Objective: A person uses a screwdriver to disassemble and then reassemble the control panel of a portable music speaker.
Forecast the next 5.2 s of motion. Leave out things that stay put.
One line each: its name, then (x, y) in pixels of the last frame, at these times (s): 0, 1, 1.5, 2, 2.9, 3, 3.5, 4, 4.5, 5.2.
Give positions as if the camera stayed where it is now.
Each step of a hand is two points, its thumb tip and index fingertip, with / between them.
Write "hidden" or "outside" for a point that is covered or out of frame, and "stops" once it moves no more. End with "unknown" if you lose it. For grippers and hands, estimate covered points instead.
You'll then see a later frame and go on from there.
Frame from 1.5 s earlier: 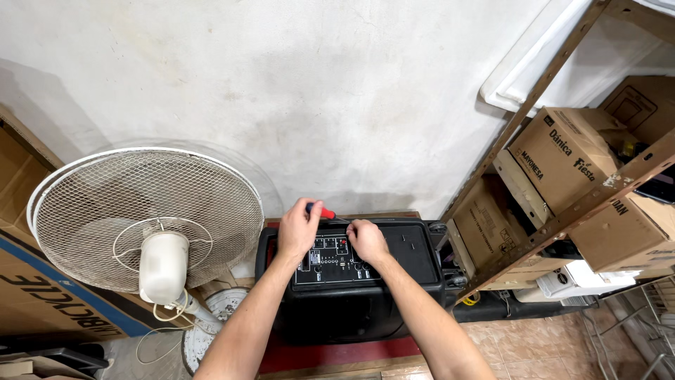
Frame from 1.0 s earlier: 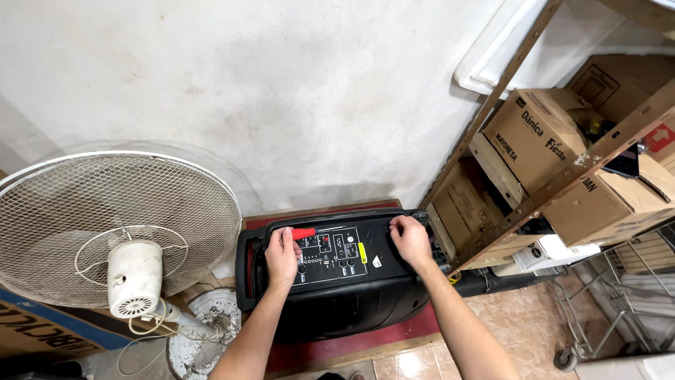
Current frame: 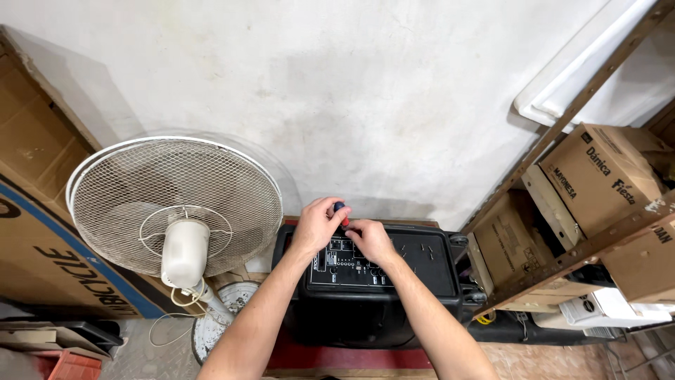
left hand: (348, 207)/(343, 201) (348, 207)/(349, 195) (346, 205)/(349, 194) (344, 204)/(351, 195) (357, 209)/(337, 208) (354, 211)/(334, 209) (353, 212)/(361, 201) (352, 210)/(352, 208) (355, 210)/(338, 212) (347, 209)/(351, 213)
right hand: (347, 232)/(343, 227) (340, 231)/(339, 231) (341, 231)/(340, 230) (341, 231)/(341, 229) (338, 235)/(343, 215) (336, 230)/(343, 209) (345, 216)/(348, 211) (338, 226)/(344, 204) (331, 226)/(335, 207) (345, 220)/(347, 204)

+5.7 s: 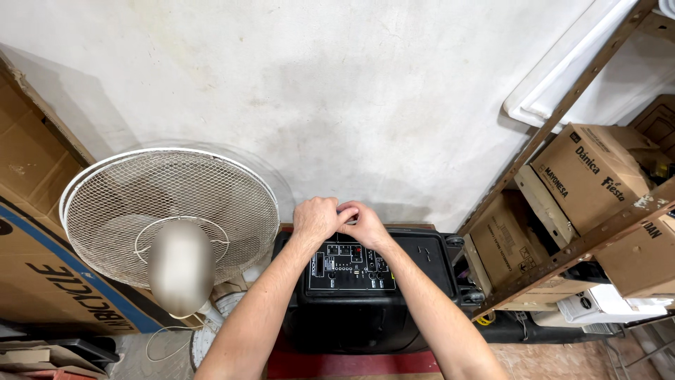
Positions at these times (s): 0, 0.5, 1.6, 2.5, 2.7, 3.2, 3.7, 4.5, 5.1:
red and blue screwdriver: (345, 218) (345, 216) (343, 220) (341, 222) (340, 223) (333, 222) (318, 221) (317, 218) (319, 213)
left hand: (354, 210)/(332, 214) (344, 211)/(347, 218) (347, 220)/(343, 214) (352, 222)/(343, 216) (349, 220)/(338, 220) (342, 223)/(331, 216) (329, 212)/(309, 214) (322, 209)/(304, 214) (323, 207)/(305, 209)
right hand: (330, 228)/(335, 206) (343, 219)/(343, 213) (339, 228)/(341, 213) (335, 237)/(341, 217) (334, 237)/(342, 219) (348, 241)/(348, 234) (338, 246)/(338, 242) stops

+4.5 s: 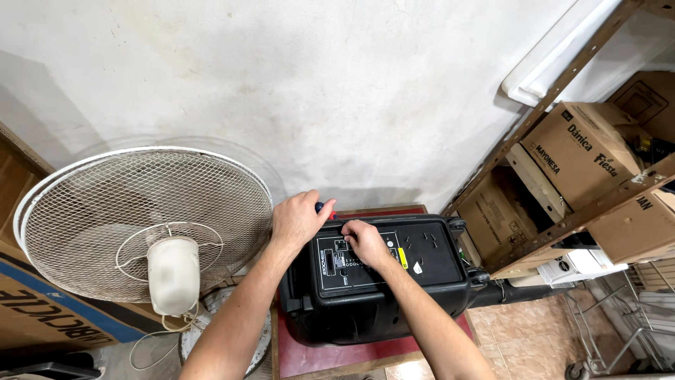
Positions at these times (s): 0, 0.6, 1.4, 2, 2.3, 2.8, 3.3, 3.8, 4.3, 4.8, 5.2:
red and blue screwdriver: (329, 213) (330, 208) (411, 216) (414, 203) (421, 204) (421, 210) (411, 215) (345, 212) (323, 213) (329, 213) (324, 216)
left hand: (334, 204)/(314, 210) (334, 201)/(314, 204) (415, 208)/(396, 208) (414, 192)/(399, 197) (420, 193)/(405, 199) (421, 200)/(405, 204) (413, 203)/(397, 206) (353, 210)/(354, 197) (326, 206)/(331, 195) stops
right hand: (344, 238)/(342, 234) (343, 237)/(344, 237) (431, 240)/(431, 232) (402, 248)/(400, 240) (429, 235)/(426, 233) (429, 239)/(424, 232) (407, 227)/(405, 219) (334, 231)/(336, 231) (316, 226)/(315, 228) stops

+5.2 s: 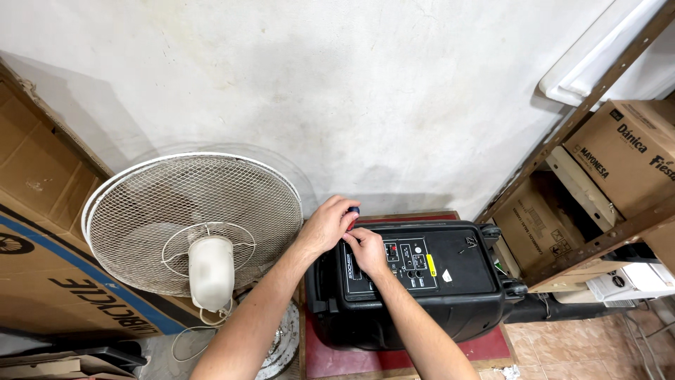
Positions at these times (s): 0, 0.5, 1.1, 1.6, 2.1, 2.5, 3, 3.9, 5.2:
left hand: (355, 212)/(359, 204) (357, 209)/(339, 211) (368, 217)/(372, 210) (347, 193)/(353, 215) (356, 215)/(363, 194) (365, 217)/(348, 211) (372, 221)/(384, 222) (367, 208)/(368, 215) (353, 236)/(351, 234)
right hand: (342, 233)/(341, 235) (341, 235)/(340, 232) (343, 236)/(341, 236) (342, 237)/(341, 237) (349, 235)/(345, 238) (342, 237)/(341, 236) (345, 237)/(343, 239) (342, 233)/(341, 234) (343, 204)/(360, 211)

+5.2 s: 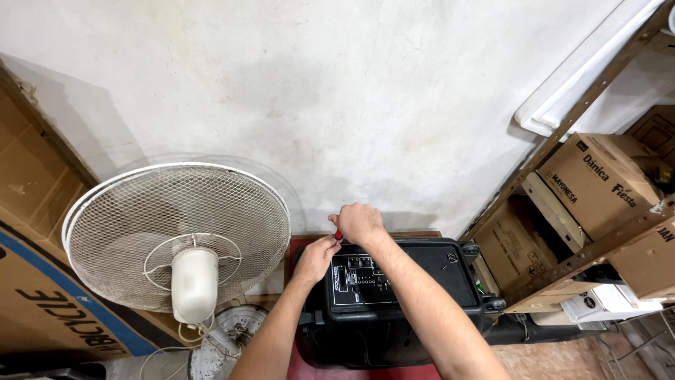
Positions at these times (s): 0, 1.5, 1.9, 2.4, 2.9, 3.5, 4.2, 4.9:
red and blue screwdriver: (339, 233) (332, 234) (333, 232) (338, 236) (338, 236) (325, 225) (332, 233) (332, 229)
right hand: (334, 214)/(349, 222) (331, 234)/(327, 235) (319, 226)/(337, 223) (342, 237)/(338, 234) (336, 232)/(339, 231) (321, 226)/(337, 227) (332, 235)/(333, 230) (329, 233)/(328, 225)

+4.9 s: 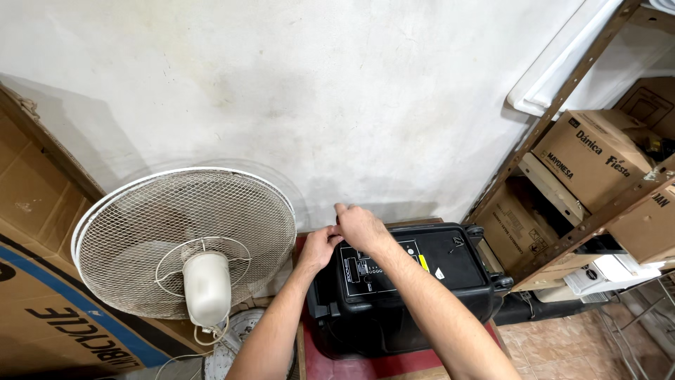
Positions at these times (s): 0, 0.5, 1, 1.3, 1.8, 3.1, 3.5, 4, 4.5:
right hand: (339, 228)/(336, 221) (342, 228)/(340, 226) (344, 221)/(344, 221) (341, 226)/(342, 221) (332, 226)/(345, 220) (343, 231)/(343, 225) (342, 226)/(348, 220) (340, 228)/(343, 217) (337, 221)/(352, 218)

